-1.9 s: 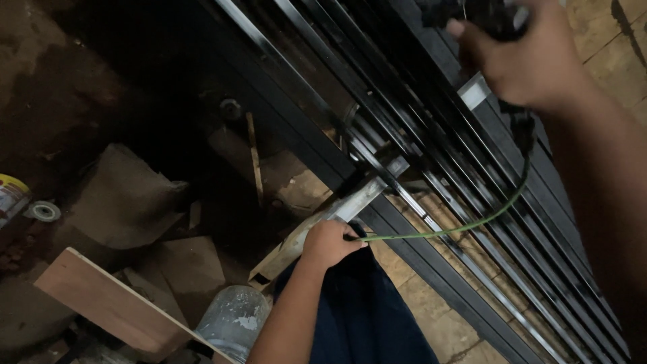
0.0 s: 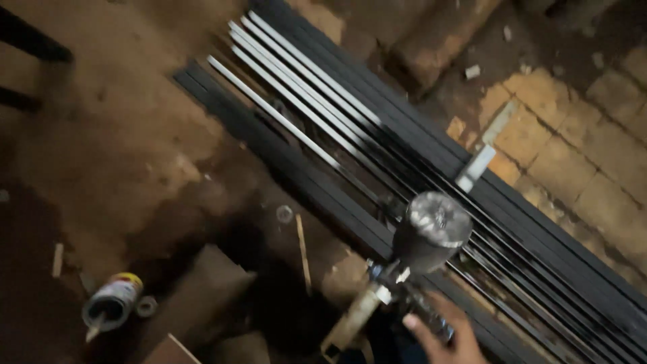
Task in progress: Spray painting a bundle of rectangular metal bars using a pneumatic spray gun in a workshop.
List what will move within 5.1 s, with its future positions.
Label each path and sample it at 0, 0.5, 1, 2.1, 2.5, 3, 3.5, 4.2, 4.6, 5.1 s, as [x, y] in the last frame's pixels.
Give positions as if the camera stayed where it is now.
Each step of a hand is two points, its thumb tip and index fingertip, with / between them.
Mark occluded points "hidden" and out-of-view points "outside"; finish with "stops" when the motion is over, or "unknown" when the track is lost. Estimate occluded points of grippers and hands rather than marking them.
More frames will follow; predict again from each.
metal spray gun with paint cup: [414, 265] [395, 263] [411, 208] [326, 94] outside outside outside outside outside outside
green air hose: hidden hidden hidden [359, 288] [331, 225] [297, 182] [292, 173] [331, 182] [323, 176] [309, 160]
right hand: [406, 316]/[410, 294] [385, 302]/[378, 289] [389, 256]/[396, 260] [312, 135]/[316, 131] [215, 31]/[233, 49] outside outside outside outside outside

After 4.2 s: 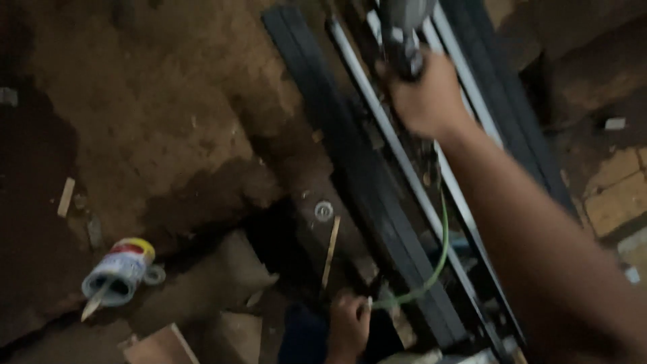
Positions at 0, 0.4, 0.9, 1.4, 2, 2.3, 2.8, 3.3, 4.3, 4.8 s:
metal spray gun with paint cup: [401, 40] [403, 30] [391, 19] [404, 49] [400, 60] [396, 39] [403, 66] [442, 126] [415, 81] [419, 97]
green air hose: [436, 275] [427, 265] [423, 250] [434, 266] [437, 270] [431, 254] [442, 272] [458, 327] [440, 281] [444, 295]
left hand: [369, 302]/[369, 303] [368, 302]/[370, 306] [367, 295]/[367, 297] [368, 300]/[367, 302] [371, 307]/[368, 303] [369, 298]/[367, 295] [371, 307]/[368, 303] [376, 329]/[369, 324] [368, 305]/[365, 304] [368, 312]/[362, 306]
right hand: [382, 67]/[390, 75] [377, 54]/[379, 61] [366, 29]/[377, 43] [380, 61]/[385, 71] [376, 74]/[379, 74] [371, 42]/[380, 54] [380, 77]/[388, 93] [419, 152]/[427, 163] [391, 88]/[393, 91] [397, 114]/[401, 116]

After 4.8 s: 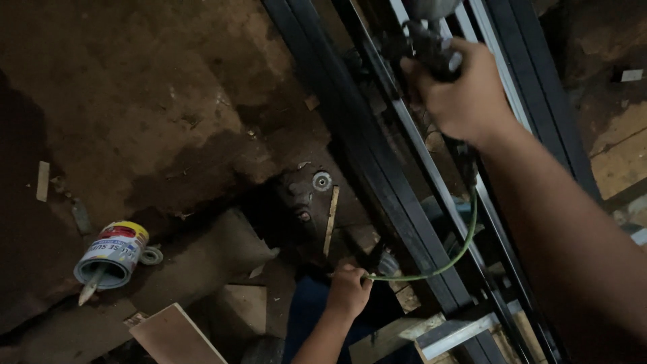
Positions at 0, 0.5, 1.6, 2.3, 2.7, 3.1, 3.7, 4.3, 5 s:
metal spray gun with paint cup: [431, 42] [457, 104] [453, 48] [462, 77] [476, 140] [482, 136] [479, 142] [497, 176] [474, 113]
green air hose: [451, 263] [462, 309] [453, 263] [467, 285] [472, 329] [467, 325] [468, 327] [471, 355] [464, 309]
left hand: [371, 279]/[364, 273] [380, 309]/[372, 307] [376, 282]/[372, 277] [380, 292]/[374, 288] [380, 308]/[372, 305] [377, 308]/[372, 304] [378, 308]/[372, 305] [380, 319]/[374, 316] [379, 300]/[371, 293]
right hand: [405, 66]/[409, 68] [429, 131]/[431, 139] [420, 46]/[441, 18] [436, 95]/[443, 97] [454, 174]/[458, 178] [454, 168]/[455, 170] [455, 175]/[451, 169] [471, 212]/[468, 205] [442, 143]/[448, 143]

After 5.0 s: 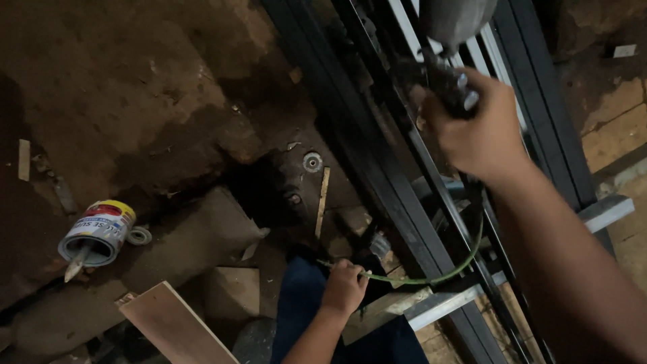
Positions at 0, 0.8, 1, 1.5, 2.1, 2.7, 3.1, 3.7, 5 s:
metal spray gun with paint cup: [448, 65] [477, 143] [484, 161] [496, 217] [481, 173] [483, 180] [496, 217] [498, 200] [496, 158]
green air hose: [446, 276] [449, 319] [448, 332] outside [444, 345] [443, 348] outside [453, 358] [449, 333]
left hand: [367, 276]/[359, 270] [363, 296]/[357, 298] [361, 307]/[356, 309] [370, 325]/[367, 317] [361, 312]/[359, 314] [361, 310]/[363, 308] [363, 316]/[363, 311] [366, 313]/[362, 307] [365, 306]/[362, 300]
right hand: [416, 98]/[423, 99] [449, 182]/[449, 175] [457, 200]/[459, 193] [475, 257]/[476, 248] [453, 218]/[458, 199] [455, 221]/[460, 211] [470, 256]/[474, 245] [469, 238]/[472, 222] [467, 199]/[466, 192]

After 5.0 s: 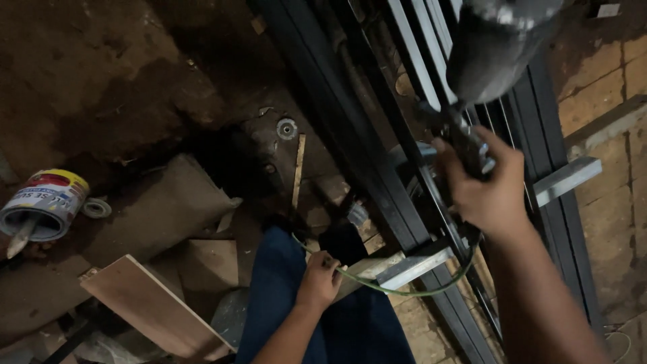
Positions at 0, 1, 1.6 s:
metal spray gun with paint cup: [469, 107] [487, 192] [466, 120]
green air hose: [418, 293] [425, 332] [420, 296]
left hand: [340, 272]/[337, 266] [348, 287]/[347, 279] [342, 276]/[341, 269]
right hand: [436, 154]/[437, 146] [462, 234]/[462, 218] [431, 164]/[437, 153]

